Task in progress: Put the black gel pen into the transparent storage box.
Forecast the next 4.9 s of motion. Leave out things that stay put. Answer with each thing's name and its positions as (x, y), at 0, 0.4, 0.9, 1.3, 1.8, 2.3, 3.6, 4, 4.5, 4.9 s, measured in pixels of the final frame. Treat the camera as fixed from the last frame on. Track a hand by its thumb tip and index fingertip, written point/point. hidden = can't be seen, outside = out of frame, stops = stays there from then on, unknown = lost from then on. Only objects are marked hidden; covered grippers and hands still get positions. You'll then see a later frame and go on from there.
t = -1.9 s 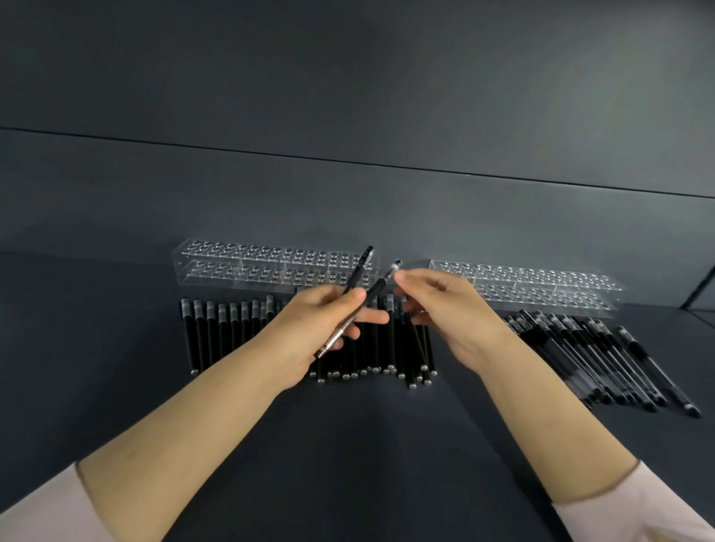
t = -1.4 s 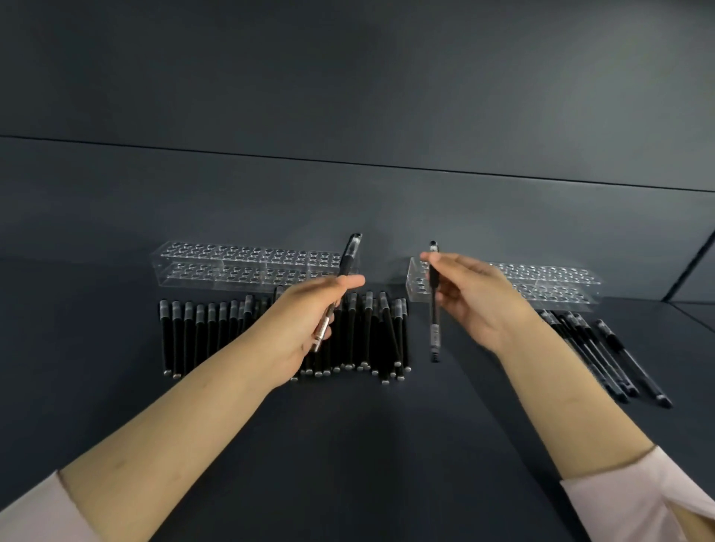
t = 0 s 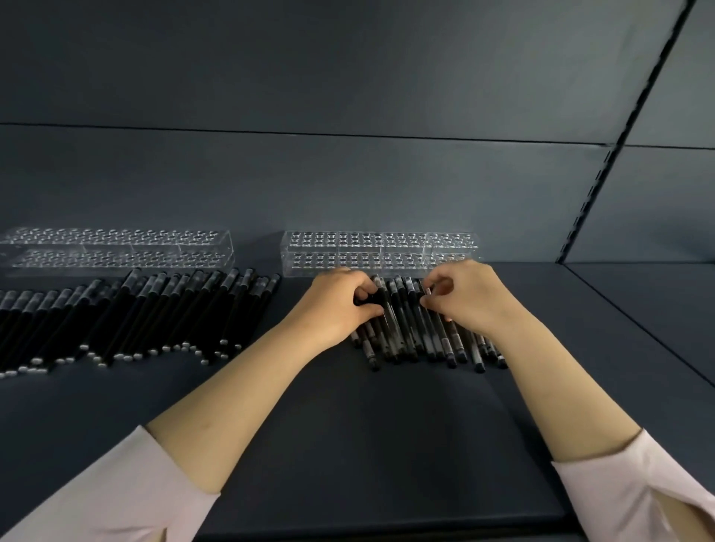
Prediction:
small bunch of black gel pens: hidden outside outside outside outside outside outside outside outside (633, 465)
black gel pen: hidden hidden hidden hidden hidden hidden hidden hidden outside (642, 334)
left hand: (380, 302)/(376, 283) (389, 294)/(385, 277) (598, 313)/(586, 294) outside outside outside outside outside outside (691, 421)/(634, 411)
right hand: (424, 297)/(422, 286) (471, 310)/(471, 289) outside outside outside outside outside outside outside (618, 300)/(637, 306)

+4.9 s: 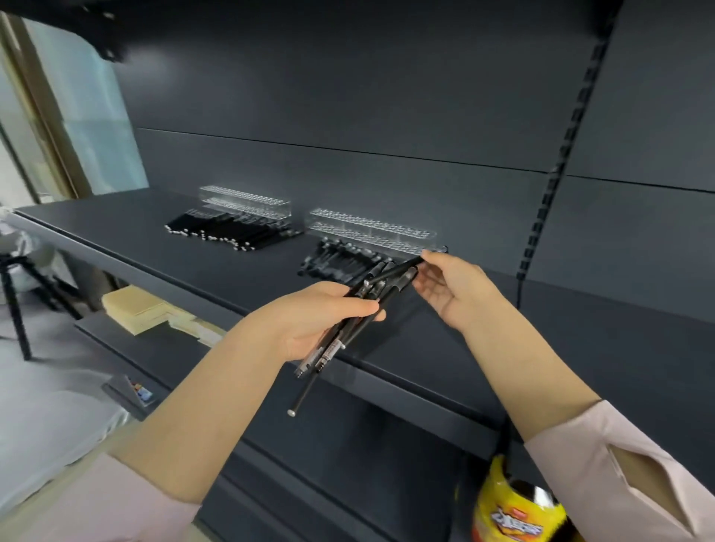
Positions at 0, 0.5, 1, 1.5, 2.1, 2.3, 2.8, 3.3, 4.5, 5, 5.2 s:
small bunch of black gel pens: (349, 324) (274, 257) (233, 211) (228, 204) (225, 209) (225, 210) (224, 211) (228, 211) (272, 224) (292, 239) (292, 241)
black gel pen: (402, 268) (345, 227) (277, 212) (256, 227) hidden hidden hidden hidden hidden hidden hidden
black gel pen: hidden hidden hidden hidden (237, 200) (242, 203) (277, 234) (279, 242) hidden hidden hidden
clear-barrel black gel pen: hidden hidden hidden hidden hidden hidden hidden hidden (345, 226) (371, 275) (380, 278)
black gel pen: hidden hidden hidden hidden hidden hidden hidden hidden (287, 202) (309, 217) (310, 219)
left hand: (380, 306)/(379, 310) (286, 234)/(293, 244) (247, 196)/(251, 205) (240, 191)/(245, 197) (239, 197)/(243, 201) (239, 199)/(245, 204) (235, 194)/(239, 199) (233, 206)/(240, 204) (283, 211)/(292, 215) (305, 224)/(314, 226) (306, 225)/(314, 228)
right hand: (418, 256)/(422, 259) (343, 214)/(345, 214) (279, 202)/(277, 197) (256, 214)/(260, 213) (255, 193)/(251, 202) (252, 192)/(250, 192) (280, 220)/(278, 219) (278, 225)/(285, 225) (344, 212)/(347, 215) (368, 256)/(378, 258) (375, 256)/(386, 259)

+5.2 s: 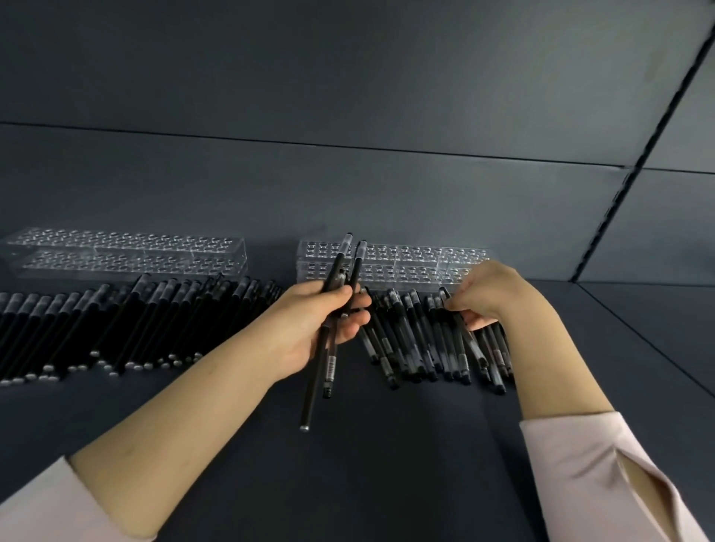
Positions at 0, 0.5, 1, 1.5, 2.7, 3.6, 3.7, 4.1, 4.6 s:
small bunch of black gel pens: (333, 324) (327, 328) (253, 317) (30, 297) outside (95, 285) (141, 291) (308, 291) (331, 278)
black gel pen: (353, 277) (349, 281) (291, 266) (151, 247) (112, 321) hidden hidden hidden hidden
clear-barrel black gel pen: hidden hidden (248, 355) (39, 305) outside (206, 262) (259, 267) (447, 302) hidden
black gel pen: hidden hidden hidden hidden hidden hidden hidden (322, 316) (347, 297)
left hand: (352, 291)/(364, 291) (349, 294)/(360, 295) (278, 281)/(298, 281) (55, 247)/(87, 255) outside/(29, 252) (99, 237)/(132, 236) (159, 254)/(180, 255) (322, 264)/(338, 269) (326, 253)/(344, 253)
right hand: (448, 304)/(458, 303) (465, 306)/(466, 306) (303, 243)/(304, 247) (141, 230)/(143, 229) (97, 282)/(113, 278) (196, 274)/(205, 266) (256, 278)/(265, 271) (437, 301)/(444, 286) (369, 300)/(369, 303)

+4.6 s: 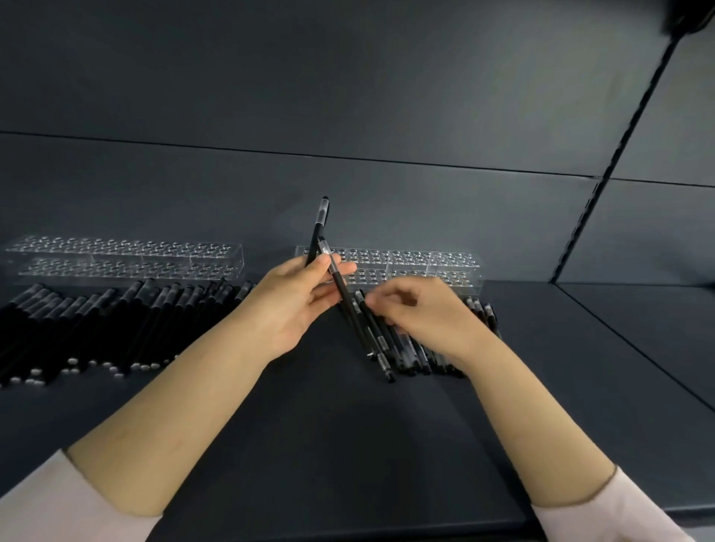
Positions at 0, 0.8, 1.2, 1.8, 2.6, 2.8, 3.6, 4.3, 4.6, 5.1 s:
small bunch of black gel pens: (332, 279) (134, 296) hidden hidden hidden hidden hidden hidden hidden hidden
black gel pen: (346, 297) (219, 306) (198, 321) hidden hidden hidden hidden hidden hidden hidden
left hand: (327, 257)/(343, 257) (131, 285)/(144, 302) (154, 317)/(166, 289) (154, 309)/(164, 296) (595, 425)/(573, 384) outside outside outside outside outside
right hand: (368, 300)/(367, 302) (209, 304)/(222, 293) (191, 313)/(199, 290) (184, 311)/(199, 290) outside outside outside outside outside outside

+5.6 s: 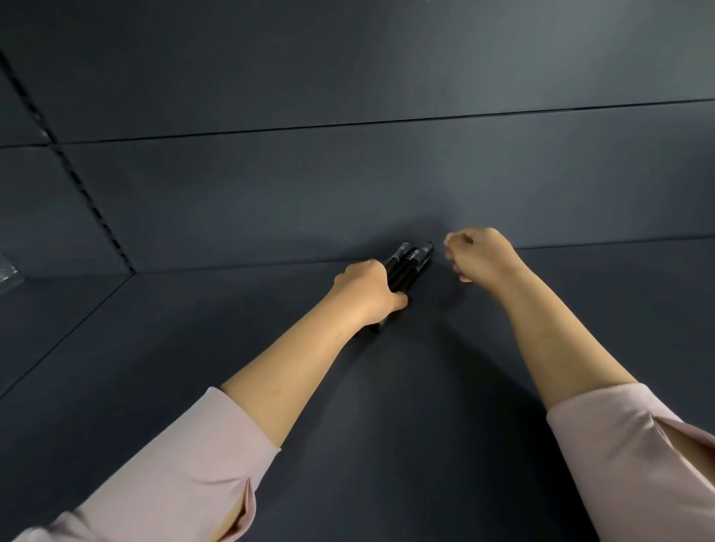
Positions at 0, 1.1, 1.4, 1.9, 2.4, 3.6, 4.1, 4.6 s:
large bunch of black gel pens: (400, 277) (253, 289) (34, 312) outside outside outside outside outside
clear-barrel black gel pen: hidden hidden (91, 384) outside outside hidden hidden hidden
left hand: (408, 293)/(380, 293) (264, 281)/(264, 283) (52, 297)/(64, 294) outside outside outside outside outside
right hand: (448, 233)/(453, 258) (331, 255)/(327, 268) (69, 349)/(92, 363) outside outside outside outside outside

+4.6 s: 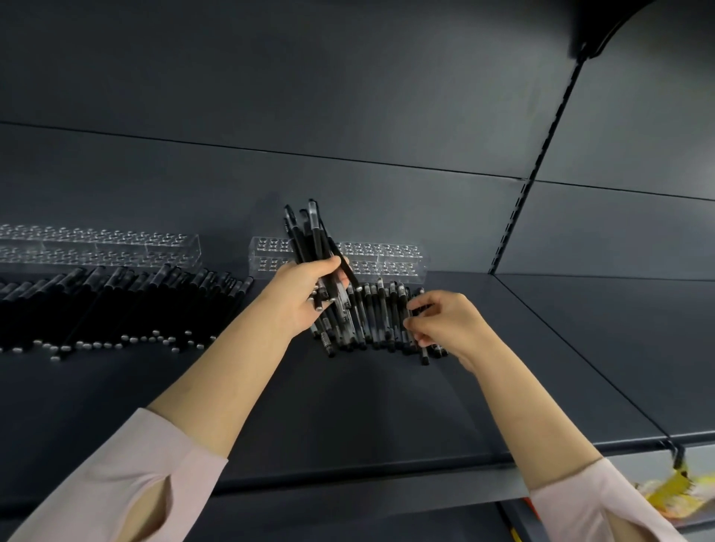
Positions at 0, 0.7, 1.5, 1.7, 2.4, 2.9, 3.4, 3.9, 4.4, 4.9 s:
large bunch of black gel pens: (321, 263) (316, 279) (128, 246) (103, 249) (105, 255) (132, 257) (163, 252) (154, 259) (132, 259) (156, 260)
black gel pen: hidden (342, 294) (208, 279) (197, 288) (194, 301) hidden hidden hidden hidden hidden
clear-barrel black gel pen: hidden hidden (151, 252) (130, 253) (130, 258) (167, 262) (312, 287) (326, 301) hidden hidden
clear-barrel black gel pen: hidden hidden hidden hidden hidden hidden (181, 274) (175, 277) (159, 277) (265, 273)
left hand: (341, 264)/(344, 261) (338, 293)/(341, 289) (148, 257)/(158, 253) (130, 256)/(139, 251) (129, 259)/(139, 259) (153, 263)/(167, 263) (180, 255)/(192, 261) (171, 259)/(186, 265) (152, 257)/(169, 262) (178, 256)/(192, 261)
right hand: (409, 321)/(409, 310) (341, 264)/(339, 265) (200, 259)/(210, 246) (188, 268)/(206, 248) (190, 264)/(197, 269) (178, 242)/(178, 240) (308, 274)/(308, 274) (314, 271)/(320, 273) (169, 236)/(170, 240) (249, 233)/(249, 236)

